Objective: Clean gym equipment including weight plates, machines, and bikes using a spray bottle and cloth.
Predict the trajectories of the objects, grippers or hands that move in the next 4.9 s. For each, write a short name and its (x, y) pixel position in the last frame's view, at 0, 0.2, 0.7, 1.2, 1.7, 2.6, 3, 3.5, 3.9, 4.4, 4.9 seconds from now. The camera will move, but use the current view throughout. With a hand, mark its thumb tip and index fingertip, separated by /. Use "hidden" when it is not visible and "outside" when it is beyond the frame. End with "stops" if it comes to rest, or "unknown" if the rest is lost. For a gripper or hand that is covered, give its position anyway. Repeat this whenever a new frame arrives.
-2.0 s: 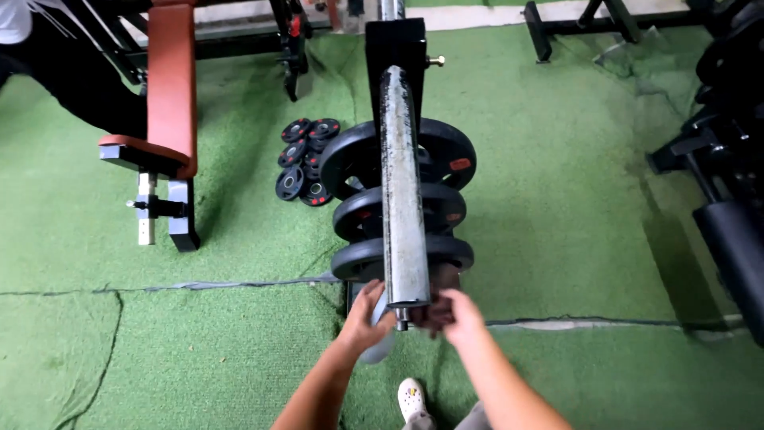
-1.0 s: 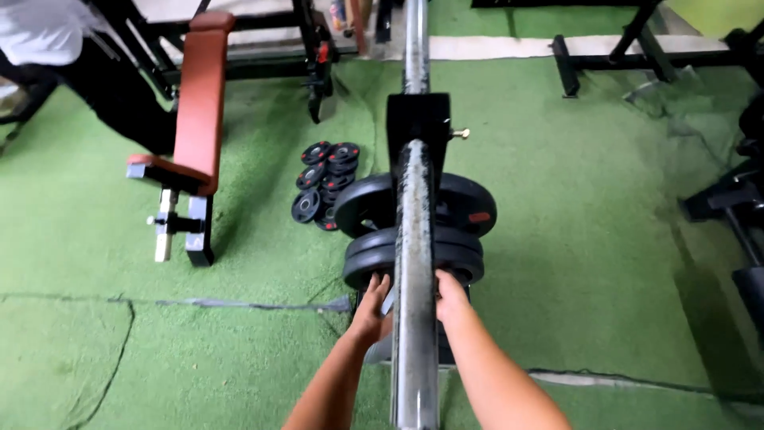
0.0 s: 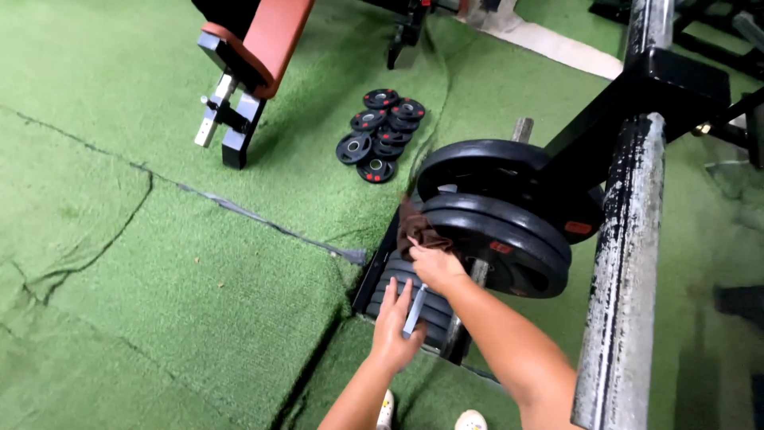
translucent spray bottle: (408, 330) (419, 337) (440, 391) (494, 397) (527, 364) (604, 304) (612, 310) (629, 314) (673, 250) (630, 178) (632, 181)
dark brown cloth: (418, 232) (444, 254) (539, 297) (532, 261) (559, 283) (604, 221) (564, 184) (618, 230) (595, 180) (520, 139) (505, 141)
left hand: (421, 326)/(407, 278) (430, 334)/(417, 286) (485, 353)/(467, 311) (504, 366)/(487, 325) (538, 339)/(526, 290) (604, 285)/(576, 244) (611, 294)/(583, 251) (630, 297)/(605, 254) (671, 232)/(650, 190) (616, 156)/(588, 149) (619, 160)/(589, 156)
right hand: (424, 268)/(423, 261) (457, 286)/(457, 282) (549, 333)/(536, 325) (532, 293)/(517, 263) (562, 312)/(563, 283) (599, 242)/(609, 202) (563, 196)/(563, 161) (618, 240)/(619, 212) (602, 181)/(600, 157) (531, 152)/(513, 122) (515, 145)/(493, 140)

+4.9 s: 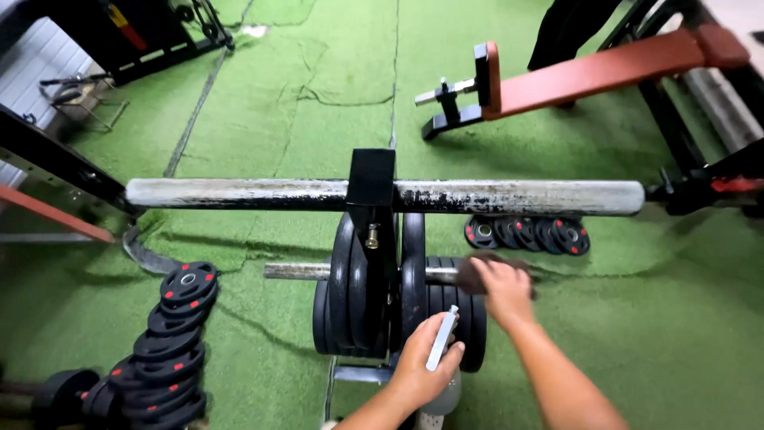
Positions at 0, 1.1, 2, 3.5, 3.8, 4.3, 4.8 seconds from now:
translucent spray bottle: (442, 370) (318, 315) (354, 333) (289, 350) (263, 350) (209, 327) (241, 307)
dark brown cloth: (487, 274) (361, 144) (591, 207) (361, 286) (321, 301) (215, 193) (258, 192)
left hand: (460, 347)/(452, 315) (334, 281)/(342, 249) (386, 294)/(386, 283) (306, 315)/(309, 300) (273, 310)/(274, 287) (206, 291)/(204, 268) (240, 270)/(235, 242)
right hand: (492, 289)/(477, 258) (376, 165)/(374, 130) (575, 229)/(591, 209) (359, 308)/(364, 296) (331, 318)/(335, 301) (230, 227)/(210, 202) (277, 224)/(253, 206)

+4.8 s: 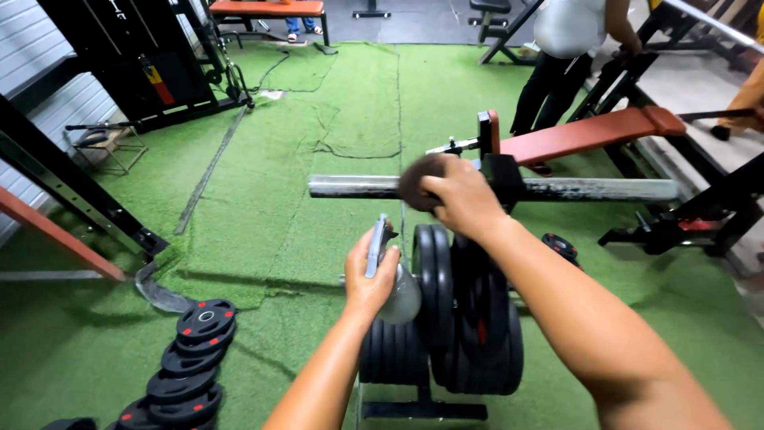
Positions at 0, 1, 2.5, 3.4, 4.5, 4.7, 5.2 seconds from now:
translucent spray bottle: (394, 282) (547, 299) (521, 388) outside outside outside outside
dark brown cloth: (421, 183) (515, 169) (643, 220) outside outside outside outside
left hand: (395, 249)/(388, 227) (556, 260)/(543, 232) (528, 348)/(507, 316) outside outside outside outside
right hand: (431, 209)/(418, 193) (531, 169)/(527, 161) (637, 238)/(647, 219) outside outside outside outside

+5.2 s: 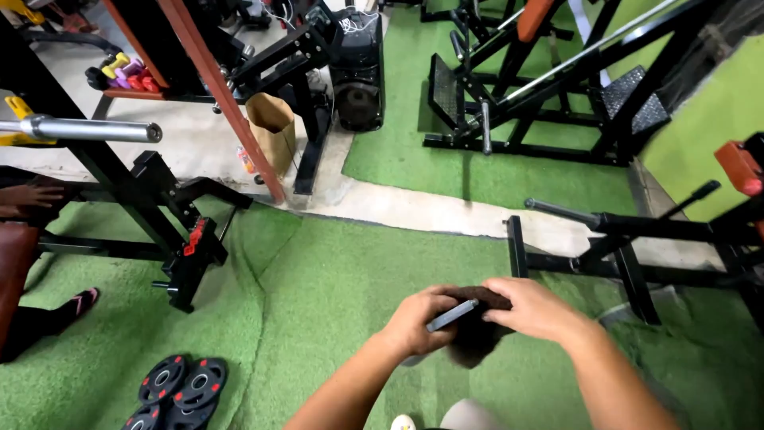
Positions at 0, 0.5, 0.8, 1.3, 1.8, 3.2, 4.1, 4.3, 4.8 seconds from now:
translucent spray bottle: (434, 332) (448, 244) (460, 179) (449, 131) (453, 98) (403, 13) (324, 19) (311, 24) (307, 29)
dark brown cloth: (476, 325) (466, 222) (481, 169) (478, 116) (468, 96) outside outside (307, 16) (290, 19)
left hand: (450, 334)/(460, 312) (457, 242)/(462, 226) (470, 177)/(472, 159) (457, 122)/(454, 118) (464, 95)/(472, 84) (412, 4)/outside (322, 7)/(316, 6) (306, 14)/(299, 12) (303, 20)/(296, 21)
right hand: (487, 316)/(484, 296) (460, 210)/(470, 213) (472, 152)/(477, 155) (477, 103)/(480, 108) (476, 83)/(469, 90) outside outside (308, 21)/(301, 19) (293, 21)/(288, 20)

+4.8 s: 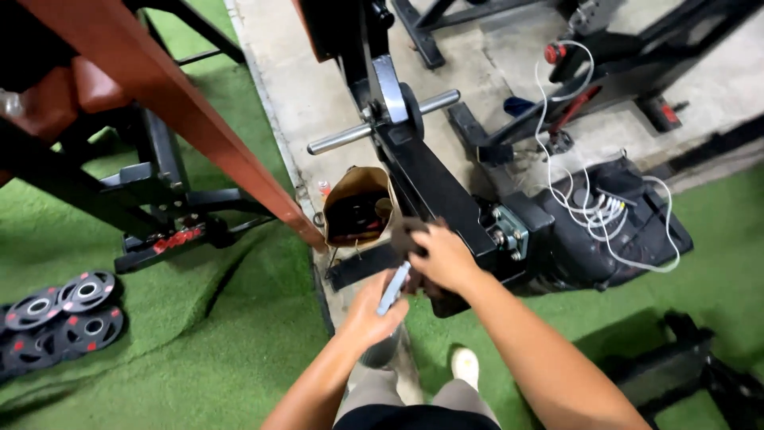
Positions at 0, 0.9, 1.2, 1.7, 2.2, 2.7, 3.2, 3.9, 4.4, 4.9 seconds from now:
translucent spray bottle: (384, 325) (436, 354) (460, 364) (483, 361) (479, 369) (498, 362) (505, 361) (480, 329) (436, 259) (409, 187)
dark brown cloth: (415, 246) (417, 280) (451, 308) (526, 274) (476, 273) (484, 282) (485, 271) (487, 231) (465, 214) (422, 156)
left hand: (399, 301)/(401, 277) (427, 324)/(405, 305) (457, 332)/(436, 311) (484, 331)/(469, 306) (484, 341)/(466, 314) (505, 328)/(487, 302) (516, 330)/(509, 310) (492, 287)/(477, 268) (462, 222)/(450, 213) (422, 183)/(421, 171)
right hand: (410, 259)/(413, 243) (435, 304)/(431, 298) (464, 335)/(460, 335) (538, 297)/(540, 283) (464, 312)/(459, 280) (486, 320)/(475, 294) (488, 297)/(490, 270) (489, 248)/(493, 214) (457, 232)/(452, 221) (424, 179)/(410, 171)

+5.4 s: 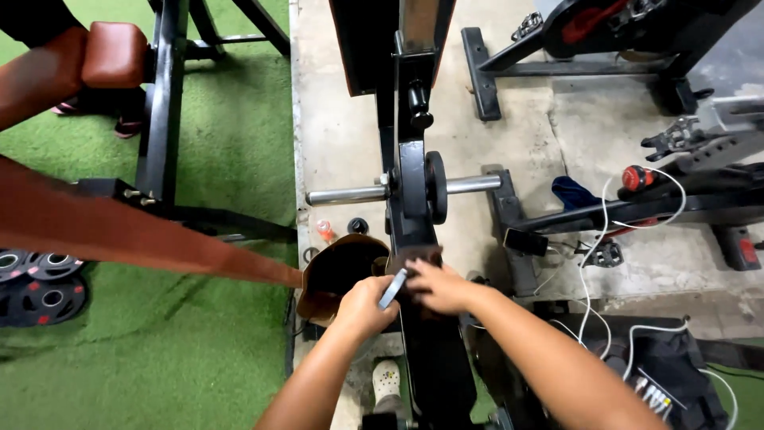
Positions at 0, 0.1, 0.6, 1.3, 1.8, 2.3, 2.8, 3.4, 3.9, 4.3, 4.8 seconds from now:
translucent spray bottle: (384, 301) (380, 299) (372, 319) outside outside outside outside outside outside outside outside
dark brown cloth: (418, 265) (406, 245) (421, 283) outside (488, 405) outside (498, 382) outside outside outside outside
left hand: (394, 308)/(398, 289) (391, 300)/(395, 284) (386, 320)/(389, 287) outside outside outside outside outside outside outside outside
right hand: (422, 304)/(409, 289) (404, 271)/(400, 253) (419, 314)/(410, 295) outside (500, 423)/(486, 395) outside (506, 374)/(493, 376) outside outside outside outside

